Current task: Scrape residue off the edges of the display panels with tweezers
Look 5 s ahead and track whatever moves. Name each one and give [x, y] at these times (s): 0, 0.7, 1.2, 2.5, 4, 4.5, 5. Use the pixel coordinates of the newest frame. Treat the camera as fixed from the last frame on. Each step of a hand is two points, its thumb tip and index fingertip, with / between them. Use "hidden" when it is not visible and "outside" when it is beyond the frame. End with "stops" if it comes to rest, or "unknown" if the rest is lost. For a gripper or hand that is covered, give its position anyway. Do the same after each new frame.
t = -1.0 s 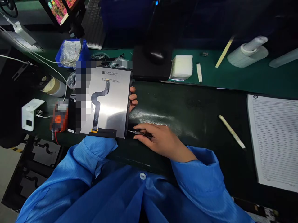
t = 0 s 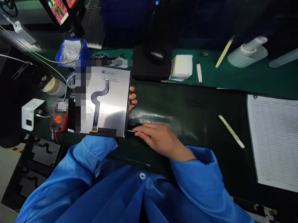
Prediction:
silver-backed display panel with flex cable: [105, 101] [104, 101] [104, 101] [103, 101] [108, 106] [106, 108] [105, 105]
metal tweezers: [139, 132] [139, 132] [140, 132] [141, 133] [143, 139] [137, 143] [135, 132]
left hand: [107, 81]/[126, 81] [110, 79]/[126, 83] [110, 78]/[127, 85] [113, 81]/[126, 84] [119, 86]/[129, 89] [118, 91]/[122, 92] [106, 87]/[120, 90]
right hand: [136, 134]/[130, 131] [137, 134]/[132, 132] [137, 134]/[132, 131] [136, 135]/[131, 131] [136, 140]/[134, 136] [130, 143]/[129, 139] [129, 134]/[130, 132]

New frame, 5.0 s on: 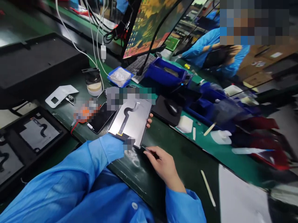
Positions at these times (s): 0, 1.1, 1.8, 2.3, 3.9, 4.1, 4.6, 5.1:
metal tweezers: [150, 152] [149, 152] [148, 153] [148, 152] [149, 155] [148, 153] [149, 152] [164, 151]
left hand: [141, 110]/[149, 117] [144, 106]/[152, 116] [145, 106]/[152, 115] [143, 106]/[150, 114] [144, 103]/[153, 115] [143, 103]/[154, 115] [135, 100]/[152, 112] unknown
right hand: [146, 151]/[144, 150] [149, 152]/[143, 149] [149, 153]/[144, 150] [150, 154]/[143, 151] [147, 155]/[143, 152] [148, 154]/[143, 152] [150, 153]/[143, 151] [162, 149]/[156, 144]

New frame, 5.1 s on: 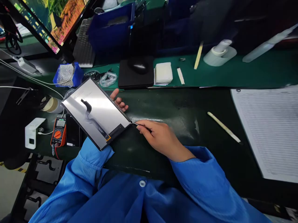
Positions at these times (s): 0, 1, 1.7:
right hand: [139, 127]/[133, 125] [142, 130]/[137, 128] [140, 132]/[135, 132]

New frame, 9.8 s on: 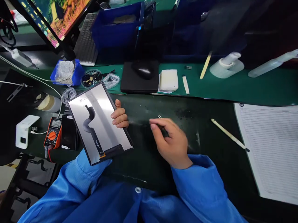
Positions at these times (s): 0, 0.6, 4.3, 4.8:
silver-backed display panel with flex cable: [100, 123] [99, 120] [111, 133] [113, 133]
left hand: [112, 106]/[116, 99] [111, 104]/[121, 105] unknown
right hand: [152, 125]/[147, 122] [127, 150]/[129, 148] [140, 138]/[143, 144] [140, 137]/[142, 143]

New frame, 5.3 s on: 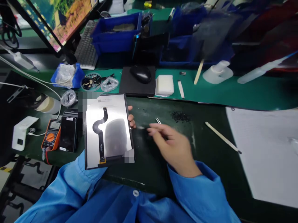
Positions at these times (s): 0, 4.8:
metal tweezers: [162, 127] [141, 140]
right hand: [152, 132]/[148, 128] [140, 141]/[136, 139]

